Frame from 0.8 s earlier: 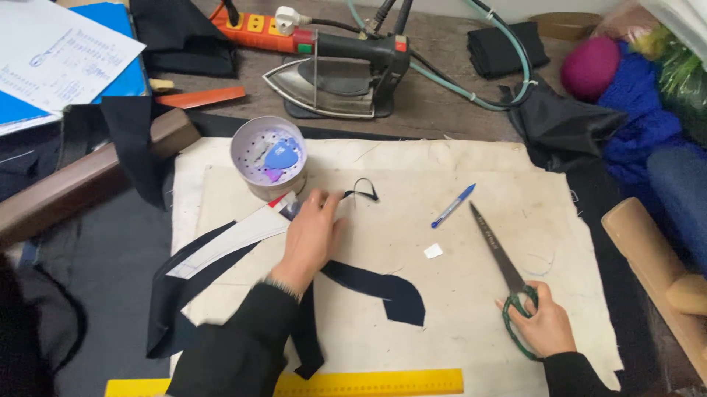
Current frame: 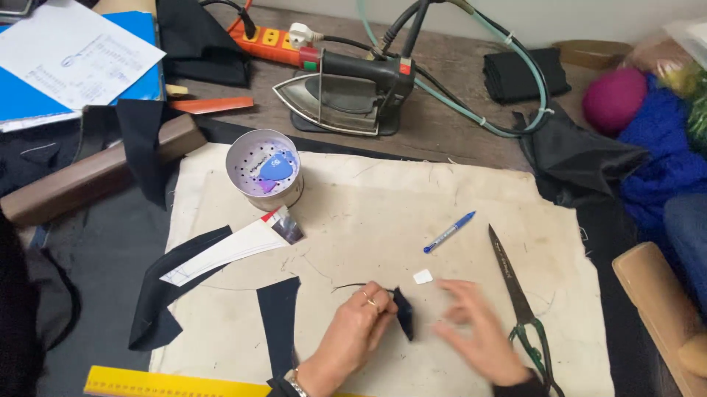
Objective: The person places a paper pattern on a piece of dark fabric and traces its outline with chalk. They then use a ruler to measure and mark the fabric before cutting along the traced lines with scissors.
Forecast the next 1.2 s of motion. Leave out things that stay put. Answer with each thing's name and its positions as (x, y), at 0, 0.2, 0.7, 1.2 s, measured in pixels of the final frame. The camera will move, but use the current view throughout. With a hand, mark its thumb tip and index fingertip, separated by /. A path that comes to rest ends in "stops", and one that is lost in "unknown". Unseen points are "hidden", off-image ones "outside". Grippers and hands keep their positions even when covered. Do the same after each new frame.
curved dark fabric scrap with thin tail: (400, 309) (372, 277) (368, 281) (356, 283)
left hand: (387, 310)/(389, 313) (330, 303)/(342, 281) (251, 329)/(246, 317) (275, 341)/(263, 331)
right hand: (437, 325)/(440, 284) (391, 306)/(391, 271) (368, 301)/(377, 260) (346, 273)/(343, 271)

